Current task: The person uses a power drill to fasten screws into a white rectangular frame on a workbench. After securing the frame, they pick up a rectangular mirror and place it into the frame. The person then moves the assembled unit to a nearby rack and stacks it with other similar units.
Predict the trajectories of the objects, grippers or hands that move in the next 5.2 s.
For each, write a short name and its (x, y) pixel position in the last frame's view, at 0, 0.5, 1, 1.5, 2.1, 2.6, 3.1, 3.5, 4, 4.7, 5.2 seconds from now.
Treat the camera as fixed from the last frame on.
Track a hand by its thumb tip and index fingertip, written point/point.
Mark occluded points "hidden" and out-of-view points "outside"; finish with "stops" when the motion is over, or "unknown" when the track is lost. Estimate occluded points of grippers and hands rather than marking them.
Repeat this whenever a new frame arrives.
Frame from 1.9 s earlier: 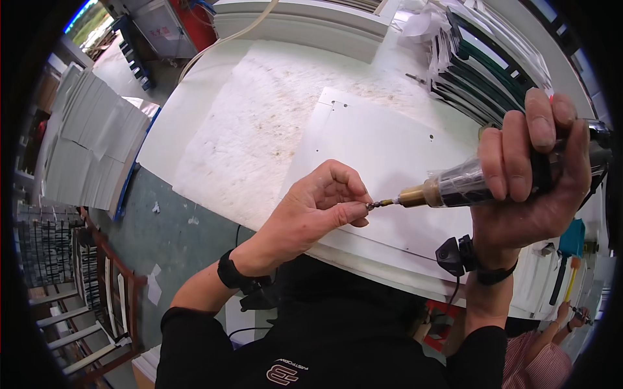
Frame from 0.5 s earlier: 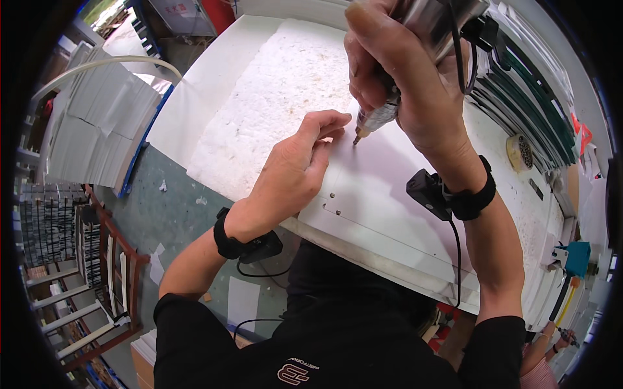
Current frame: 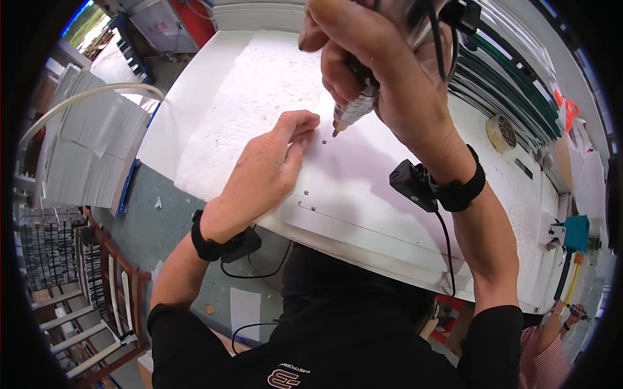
silver pneumatic screwdriver: (380, 63) (561, 177) (560, 193) (563, 205) (563, 224) (553, 192) (537, 168) (498, 99) (373, 24) (357, 26) (523, 75)
small metal screw: hidden hidden hidden hidden hidden (411, 197) (403, 190) (371, 151) (339, 102) stops
left hand: (301, 145)/(309, 119) (450, 190)/(454, 184) (453, 193)/(454, 188) (457, 222)/(465, 215) (456, 227)/(461, 221) (426, 193)/(421, 180) (412, 184)/(407, 173) (372, 147)/(371, 144) (325, 107)/(335, 100) (325, 115)/(330, 91) (381, 147)/(388, 132)
right hand: outside/(318, 27) (598, 154)/(578, 133) (591, 179)/(574, 164) (596, 196)/(585, 175) (600, 218)/(593, 201) unknown

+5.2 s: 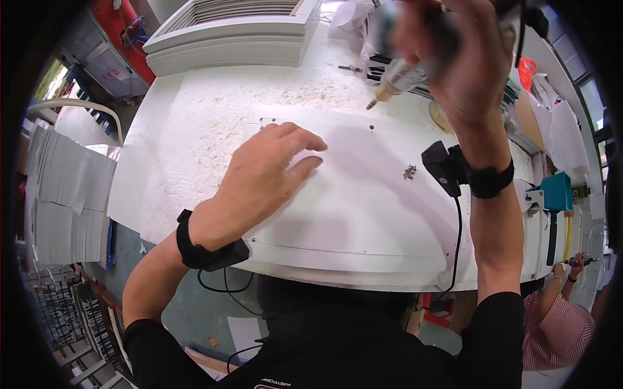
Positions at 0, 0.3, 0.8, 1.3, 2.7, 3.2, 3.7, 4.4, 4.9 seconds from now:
silver pneumatic screwdriver: (428, 49) (517, 147) (523, 176) (521, 199) (493, 232) (467, 241) (454, 239) (519, 201) (520, 204)
small metal screw: hidden hidden hidden hidden (366, 233) (369, 246) (366, 253) stops
left hand: (311, 164)/(316, 147) (394, 182)/(399, 177) (385, 179)/(394, 171) (390, 174)/(389, 169) (367, 239)/(368, 231) (358, 251)/(367, 239) (331, 248)/(357, 227) (403, 189)/(407, 180) (391, 187)/(404, 180)
right hand: outside (560, 117)/(536, 102) (560, 152)/(544, 138) (560, 179)/(545, 162) (570, 210)/(550, 203) (498, 233)/(463, 212) (423, 254)/(429, 224) (568, 172)/(544, 163) (558, 178)/(542, 169)

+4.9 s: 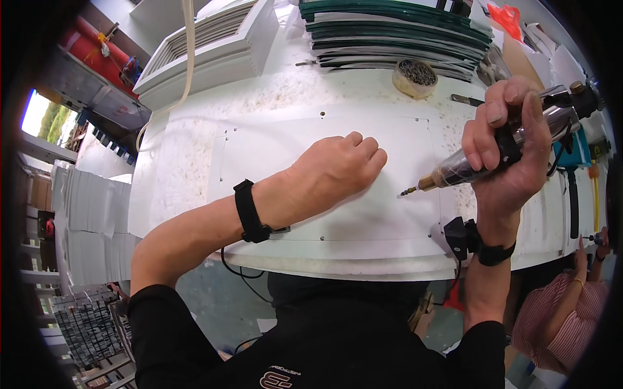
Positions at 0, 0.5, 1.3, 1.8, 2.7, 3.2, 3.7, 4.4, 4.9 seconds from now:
silver pneumatic screwdriver: (489, 154) (466, 124) (397, 95) (316, 41) (299, 50) (448, 75) (509, 144) (514, 179) (525, 184)
small metal screw: hidden (354, 184) (351, 179) (328, 120) (320, 118) stops
small metal screw: hidden hidden hidden hidden hidden hidden hidden (401, 212) (423, 222)
left hand: (353, 169)/(364, 160) (342, 179)/(335, 174) (330, 173)/(323, 158) (310, 123)/(315, 110) (307, 148)/(316, 122) (352, 158)/(351, 149) (355, 152)/(358, 145) (403, 211)/(393, 201) (418, 223)/(423, 212)
right hand: (536, 102)/(507, 95) (542, 58)/(501, 47) (465, 2)/(415, 7) outside/(290, 11) (245, 55)/(266, 57) (480, 9)/(442, 21) (557, 112)/(530, 106) (582, 148)/(562, 147) (577, 142)/(556, 147)

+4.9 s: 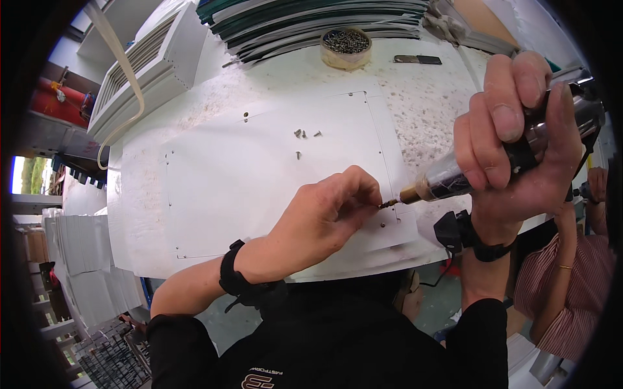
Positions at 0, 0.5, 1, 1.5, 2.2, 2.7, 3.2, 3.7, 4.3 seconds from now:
silver pneumatic screwdriver: (487, 160) (487, 180) (476, 194) (476, 198) (484, 158) (489, 149) (488, 148) (488, 142) (448, 89)
small metal screw: (382, 206) (397, 209) stops
small metal screw: hidden hidden hidden hidden hidden (368, 187) (370, 186) (373, 181) (384, 154)
left hand: (368, 214)/(371, 201) (373, 215)/(388, 201) (371, 212)/(387, 200) (340, 178)/(342, 164) (321, 158)/(319, 151) (361, 186)/(351, 176) (364, 186)/(354, 177) (365, 182)/(360, 167) (374, 154)/(376, 143)
right hand: (565, 90)/(531, 99) (565, 130)/(514, 126) (499, 182)/(476, 163) (523, 206)/(482, 153) (582, 126)/(540, 108) (584, 109)/(553, 98) (582, 111)/(553, 103) (580, 107)/(551, 95) outside/(455, 25)

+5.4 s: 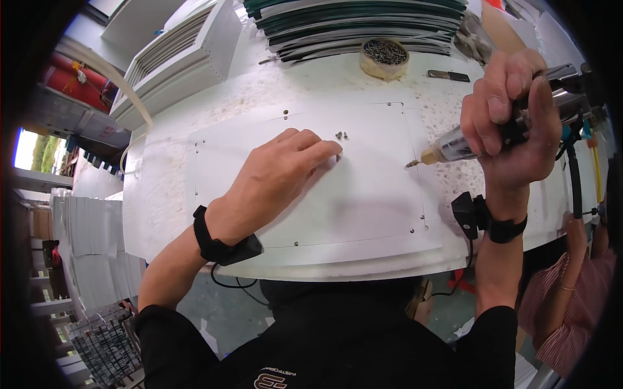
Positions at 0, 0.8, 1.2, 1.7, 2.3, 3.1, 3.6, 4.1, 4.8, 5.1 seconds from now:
silver pneumatic screwdriver: (487, 131) (512, 124) (505, 124) (503, 124) (490, 23) outside (192, 3) (211, 92) stops
small metal screw: hidden (372, 177) (383, 178) (385, 178) (402, 114) stops
small bunch of screws: (341, 135) (341, 135) (341, 135) (341, 135) (341, 135) (341, 135) (341, 135) (341, 135) (354, 133) (353, 130)
left hand: (320, 162)/(331, 152) (373, 164)/(367, 164) (379, 172)/(371, 166) (382, 172)/(376, 166) (389, 114)/(398, 108) (375, 106)/(391, 98) (297, 154)/(298, 135) (300, 201)/(301, 179) (342, 140)/(349, 131) (334, 141)/(335, 134)
right hand: (551, 84)/(517, 90) (583, 98)/(557, 92) stops

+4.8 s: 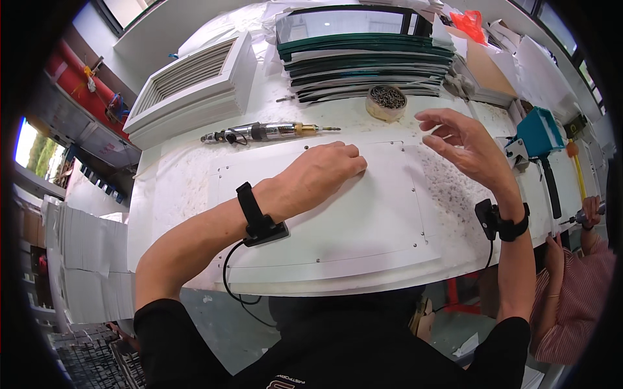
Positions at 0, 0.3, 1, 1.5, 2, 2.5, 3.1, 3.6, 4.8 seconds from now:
white rectangular frame with backing panel: (314, 199) (314, 199) (314, 199) (314, 199) (314, 199) (314, 199) (314, 199) (314, 199) (396, 284)
small bunch of screws: (362, 167) (361, 165) (366, 98) hidden hidden hidden hidden hidden hidden
small metal screw: hidden hidden (343, 172) (346, 170) (377, 91) hidden hidden hidden hidden
small metal screw: hidden hidden hidden (413, 179) (413, 179) (413, 179) (423, 186) (394, 95) hidden
left hand: (352, 173)/(357, 166) (345, 174)/(345, 168) (364, 99)/(361, 96) (346, 173)/(342, 167) (375, 94)/(372, 90) (390, 176)/(393, 167) (394, 191)/(396, 182) (376, 97)/(376, 92) (304, 199)/(303, 171)
right hand: (427, 140)/(421, 118) (458, 197)/(450, 181) (466, 204)/(457, 197) (471, 199)/(461, 194) (470, 198)/(460, 194) (472, 199)/(461, 195) (475, 196)/(464, 193) (483, 191)/(472, 188) (446, 322)/(442, 315)

